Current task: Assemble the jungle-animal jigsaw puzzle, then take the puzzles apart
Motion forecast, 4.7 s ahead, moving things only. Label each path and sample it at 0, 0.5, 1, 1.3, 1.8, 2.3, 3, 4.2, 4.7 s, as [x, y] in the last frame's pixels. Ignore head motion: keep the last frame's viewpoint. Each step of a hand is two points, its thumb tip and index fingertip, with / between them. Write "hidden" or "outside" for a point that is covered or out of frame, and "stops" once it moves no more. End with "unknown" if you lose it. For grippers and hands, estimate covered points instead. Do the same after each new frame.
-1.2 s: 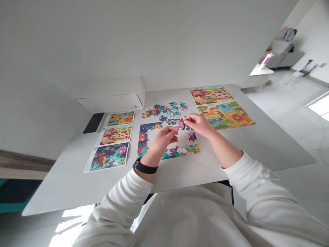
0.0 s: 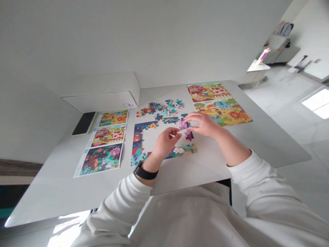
pink flower puzzle piece: [184, 125] [189, 127] [188, 129] stops
left hand: [182, 134]/[179, 133] [187, 141]/[186, 136] [186, 140]/[187, 134] [186, 140]/[187, 136] [186, 143]/[189, 139] [186, 142]/[188, 137] stops
right hand: [187, 129]/[183, 124] [193, 128]/[189, 126] [191, 131]/[188, 128] [190, 132]/[188, 130] [191, 134]/[188, 132] [191, 132]/[187, 132] [192, 128]/[187, 127] [191, 126]/[184, 124] [192, 125]/[185, 125]

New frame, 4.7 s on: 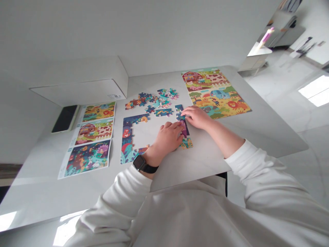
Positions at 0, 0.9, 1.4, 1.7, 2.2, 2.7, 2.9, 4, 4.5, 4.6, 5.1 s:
blue edge puzzle piece: [180, 117] [180, 117] [180, 116] [180, 115] [183, 111] [182, 112] [182, 112] [183, 110] [181, 112] [181, 113] [179, 115]
right hand: [187, 117]/[179, 117] [187, 115]/[177, 115] [186, 117]/[178, 113] [182, 114]/[176, 109] [181, 108]/[179, 103] [182, 115]/[177, 104] [182, 114]/[180, 108] [183, 107]/[186, 106] [182, 109]/[186, 107] [182, 110]/[186, 108] [183, 113]/[184, 111]

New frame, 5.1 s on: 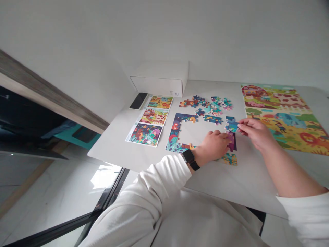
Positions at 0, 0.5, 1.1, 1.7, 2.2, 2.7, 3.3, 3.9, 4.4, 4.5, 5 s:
pink flower puzzle piece: [232, 138] [232, 138] [232, 138] [232, 138] [232, 138] [232, 138] [232, 138] [231, 132] stops
blue edge puzzle piece: [232, 127] [232, 127] [233, 126] [235, 130] [235, 130] [245, 125] [249, 127] hidden hidden hidden hidden
right hand: [236, 126]/[238, 124] [236, 126]/[237, 124] [236, 124]/[239, 124] [239, 130]/[238, 128] [237, 128]/[239, 127] [248, 123]/[251, 123] [255, 120]/[253, 117] [233, 124]/[226, 120] [231, 126]/[226, 124] stops

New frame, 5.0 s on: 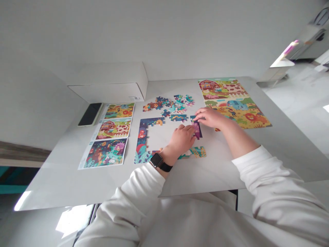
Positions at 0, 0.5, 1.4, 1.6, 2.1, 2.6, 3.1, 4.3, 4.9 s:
blue edge puzzle piece: hidden hidden hidden hidden hidden [209, 118] [209, 118] [209, 117] [189, 128]
left hand: [195, 137]/[195, 132] [194, 137]/[194, 132] [193, 136]/[193, 133] [193, 136]/[193, 133] [193, 138]/[193, 133] [170, 115]/[165, 130] [164, 130]/[156, 140] [178, 148]/[170, 153] [178, 148]/[170, 154]
right hand: [198, 120]/[193, 121] [198, 120]/[190, 120] [197, 120]/[192, 119] [197, 120]/[191, 118] [201, 113]/[197, 104] [208, 103]/[205, 112] [220, 109]/[219, 105] [213, 117]/[213, 114] [193, 126]/[195, 124]

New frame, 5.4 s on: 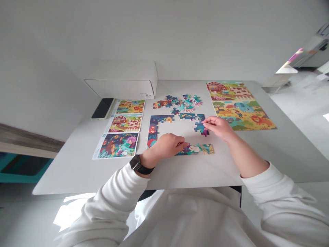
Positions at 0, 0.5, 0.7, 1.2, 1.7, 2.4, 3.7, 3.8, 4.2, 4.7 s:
blue edge puzzle piece: [200, 128] [205, 130] [206, 130] [211, 130] [210, 132] [210, 130] [208, 130] [208, 130] [207, 130] [188, 135]
left hand: [187, 143]/[179, 149] [186, 144]/[178, 149] [186, 144]/[178, 149] [184, 141]/[177, 146] [145, 112]/[146, 114] [152, 116]/[151, 119] [157, 121]/[157, 123] [158, 121]/[157, 123] [164, 124]/[162, 125] [184, 134]/[181, 138]
right hand: [202, 125]/[203, 125] [207, 128]/[207, 129] [207, 128]/[207, 128] [206, 125]/[204, 126] [204, 128]/[203, 125] [205, 126]/[204, 124] [205, 126]/[204, 122] [205, 126]/[204, 122] [204, 126]/[204, 122] [189, 132]/[188, 127]

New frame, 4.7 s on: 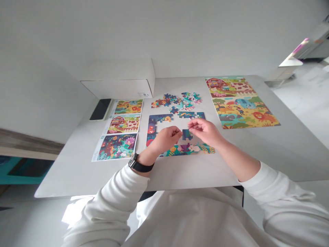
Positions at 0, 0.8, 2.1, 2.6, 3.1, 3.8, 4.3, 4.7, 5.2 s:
blue edge puzzle piece: [187, 134] [181, 110] [175, 116] [175, 117] [174, 117] [175, 118] [179, 117] stops
left hand: [183, 133]/[180, 138] [167, 117]/[167, 113] [168, 120]/[172, 119] [168, 120]/[172, 119] [168, 121]/[173, 119] [170, 124]/[176, 119] [174, 129]/[178, 121] stops
right hand: [188, 132]/[187, 127] [184, 115]/[180, 111] [184, 119]/[179, 114] [186, 120]/[181, 117] [184, 120]/[178, 118] [183, 121]/[177, 120] [202, 116]/[198, 112] [201, 121]/[197, 117] [200, 122]/[195, 113]

